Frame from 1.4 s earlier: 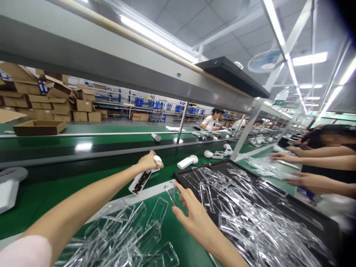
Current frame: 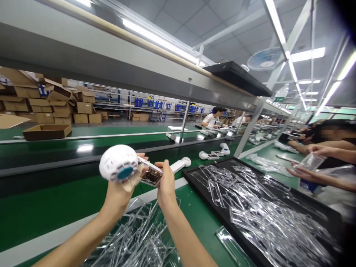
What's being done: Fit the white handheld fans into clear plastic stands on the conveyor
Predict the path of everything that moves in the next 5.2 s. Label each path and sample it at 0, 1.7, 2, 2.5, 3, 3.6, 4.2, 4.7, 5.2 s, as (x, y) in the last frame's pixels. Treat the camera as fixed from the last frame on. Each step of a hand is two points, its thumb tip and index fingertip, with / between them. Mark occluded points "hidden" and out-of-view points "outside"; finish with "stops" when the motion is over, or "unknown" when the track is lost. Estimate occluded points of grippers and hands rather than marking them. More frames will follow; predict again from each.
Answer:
white handheld fan: (131, 167) hidden outside outside outside outside hidden hidden hidden
white handheld fan: (163, 165) (163, 165) (78, 189) (100, 174) (96, 172) (67, 172) (47, 175) outside outside
white handheld fan: (181, 164) (181, 164) (181, 164) (181, 164) (181, 164) (181, 164) (181, 164) (86, 193) (73, 178)
clear plastic stand: (150, 174) hidden outside outside outside outside hidden hidden hidden
clear plastic stand: hidden (170, 214) (182, 203) (113, 184) (106, 184) (111, 177) (60, 188) hidden hidden
clear plastic stand: hidden hidden hidden hidden hidden hidden (121, 215) (129, 216) (118, 184)
right hand: (166, 161)/(154, 165) (187, 214)/(165, 207) (194, 204)/(181, 196) (121, 192)/(120, 170) (114, 195)/(115, 170) (126, 160)/(118, 164) (127, 199)/(118, 196) (142, 209)/(134, 213) (121, 185)/(123, 166)

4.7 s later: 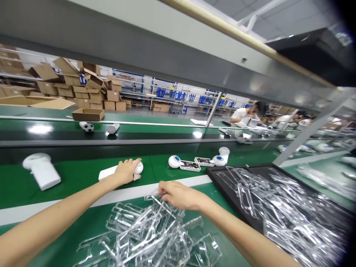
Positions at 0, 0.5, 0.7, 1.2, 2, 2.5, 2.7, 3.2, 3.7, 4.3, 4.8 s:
white handheld fan: (122, 171) (134, 159) (138, 154) (125, 149) (101, 154) (49, 165) stops
white handheld fan: (184, 163) (184, 163) (184, 163) (184, 163) (184, 163) (140, 167) (123, 173) hidden hidden (92, 154) outside
white handheld fan: (210, 161) (210, 161) (210, 161) (210, 161) (210, 161) (210, 161) (210, 161) (210, 161) (210, 161) (210, 161) (129, 172)
clear plastic stand: (156, 200) (151, 170) (145, 168) (148, 160) (100, 163) hidden hidden hidden hidden hidden hidden
clear plastic stand: hidden hidden hidden hidden (156, 199) (160, 196) (162, 181) (138, 168) (143, 164) (114, 162) hidden
left hand: (139, 176)/(141, 161) (133, 136)/(137, 134) (139, 139)/(143, 138) (149, 147)/(149, 147) (113, 151)/(103, 148) (141, 159)/(134, 156) (144, 153)/(136, 144) (140, 139)/(132, 140) (142, 150)/(140, 149) (117, 147)/(113, 149) (138, 178)/(145, 165)
right hand: (168, 197)/(159, 198) (153, 171)/(154, 154) (144, 168)/(149, 150) (152, 165)/(151, 146) (155, 203)/(161, 195) (165, 196)/(165, 194) (168, 179)/(165, 175) (138, 176)/(145, 156) (153, 153)/(147, 150) (136, 180)/(131, 175) (152, 222)/(137, 225)

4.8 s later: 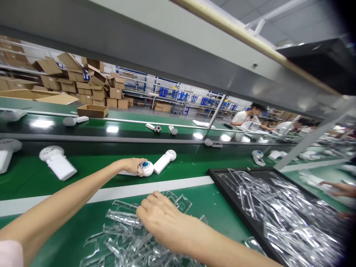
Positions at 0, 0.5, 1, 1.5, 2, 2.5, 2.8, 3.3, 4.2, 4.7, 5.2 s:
white handheld fan: (140, 169) (130, 165) (104, 153) (104, 146) (88, 151) (53, 151) outside stops
white handheld fan: (165, 161) (165, 161) (165, 161) (165, 161) (165, 161) (165, 161) (105, 161) (104, 154) (138, 156) (144, 154) (116, 163)
clear plastic stand: (129, 217) (155, 173) (136, 161) (140, 157) (138, 157) (73, 159) (60, 158) (60, 158) (60, 158) hidden hidden
clear plastic stand: hidden hidden hidden hidden hidden hidden (121, 213) (138, 163) (155, 166) (153, 159) (124, 166)
right hand: (159, 218)/(144, 221) (154, 176)/(154, 167) (137, 170)/(143, 151) (142, 171)/(145, 146) (154, 141)/(141, 153) (126, 216)/(130, 206) (125, 237)/(125, 218) (138, 172)/(142, 154) (167, 151)/(156, 154) (160, 149)/(158, 154) (145, 134)/(142, 145)

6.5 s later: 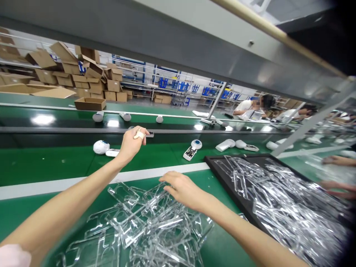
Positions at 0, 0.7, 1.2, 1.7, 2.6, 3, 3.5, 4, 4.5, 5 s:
white handheld fan: (148, 134) (148, 134) (146, 130) (144, 125) (107, 120) (55, 125) (58, 148) (80, 117) outside outside
white handheld fan: (192, 150) (192, 150) (192, 150) (192, 150) (192, 150) (192, 150) (192, 150) (192, 150) (192, 150) (102, 155)
clear plastic stand: hidden (172, 184) (175, 164) (167, 143) (129, 137) (101, 129) (104, 140) (102, 129) outside outside
clear plastic stand: hidden hidden hidden hidden hidden hidden hidden hidden (116, 190) (124, 162)
left hand: (146, 129)/(149, 136) (177, 139)/(173, 138) unknown
right hand: (165, 185)/(159, 182) (174, 191)/(165, 187) (174, 176)/(170, 164) (160, 153)/(161, 139) (139, 142)/(138, 128) (145, 121)/(135, 131) (142, 120)/(129, 134) (130, 122)/(123, 137) (120, 196)/(122, 185) (128, 167)/(132, 154)

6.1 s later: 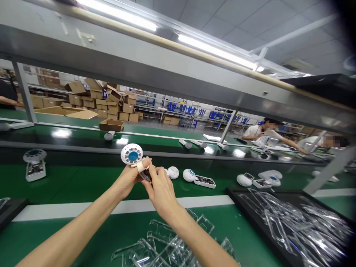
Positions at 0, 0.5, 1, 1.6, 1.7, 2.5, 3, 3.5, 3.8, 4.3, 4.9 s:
white handheld fan: (136, 159) (135, 164) (109, 165) (72, 168) (72, 168) (72, 168) (72, 168) (72, 168) (72, 168) (72, 168) hidden
white handheld fan: (172, 173) (172, 173) (172, 173) (143, 161) (148, 161) (135, 159) (129, 161) (64, 164) stops
white handheld fan: (199, 178) (199, 178) (199, 178) (199, 178) (199, 178) (199, 178) (199, 178) (199, 178) (136, 175) (142, 166) (140, 167)
clear plastic stand: (145, 174) (150, 172) (108, 171) (94, 173) (94, 173) (94, 173) (94, 173) (94, 173) (94, 173) (94, 173) hidden
clear plastic stand: hidden hidden (156, 228) (163, 190) (155, 176) (144, 171) (142, 172) (94, 169) stops
clear plastic stand: hidden hidden hidden hidden hidden hidden hidden (140, 254) (137, 241) (144, 177) (153, 178)
left hand: (152, 159)/(152, 160) (152, 160)/(146, 157) (119, 155)/(107, 149) (145, 154)/(145, 150) (139, 144)/(144, 145) (150, 159)/(148, 160) (141, 158)/(137, 157) unknown
right hand: (146, 179)/(147, 160) (163, 156)/(153, 168) (154, 247)/(153, 224) (154, 186)/(157, 168) (149, 173)/(151, 161) (148, 171)/(148, 159) (152, 161)/(147, 174) outside/(145, 248) (138, 256)/(131, 225) (141, 182)/(148, 165) (160, 166)/(157, 162)

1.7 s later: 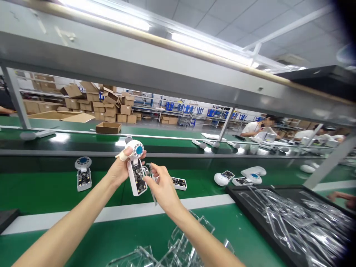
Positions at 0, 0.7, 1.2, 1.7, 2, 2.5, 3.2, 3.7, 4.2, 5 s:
white handheld fan: (136, 167) (124, 165) (121, 166) (52, 172) stops
white handheld fan: (178, 182) (178, 182) (178, 182) (178, 182) (131, 180) (135, 171) (131, 172) (143, 169) (83, 175) (83, 175)
white handheld fan: (224, 178) (224, 178) (224, 178) (224, 178) (224, 178) (224, 178) (224, 178) (224, 178) (224, 178) (142, 170)
clear plastic stand: (150, 180) (138, 176) (136, 177) (85, 175) (85, 175) (85, 175) (85, 175) (85, 175) hidden hidden
clear plastic stand: hidden hidden hidden (138, 263) (132, 252) (139, 182) (148, 183) (157, 180) (82, 182) (82, 182)
clear plastic stand: hidden hidden hidden hidden hidden hidden hidden hidden (177, 245) (146, 179)
left hand: (134, 147)/(140, 147) (145, 162)/(144, 163) (136, 161)/(133, 161) unknown
right hand: (145, 176)/(148, 164) (144, 175)/(144, 161) (148, 164)/(144, 177) outside/(143, 255) outside/(127, 234) (137, 186)/(144, 168) (156, 169)/(154, 165) (164, 162)/(161, 176) (189, 254)/(174, 255) (147, 189)/(149, 170)

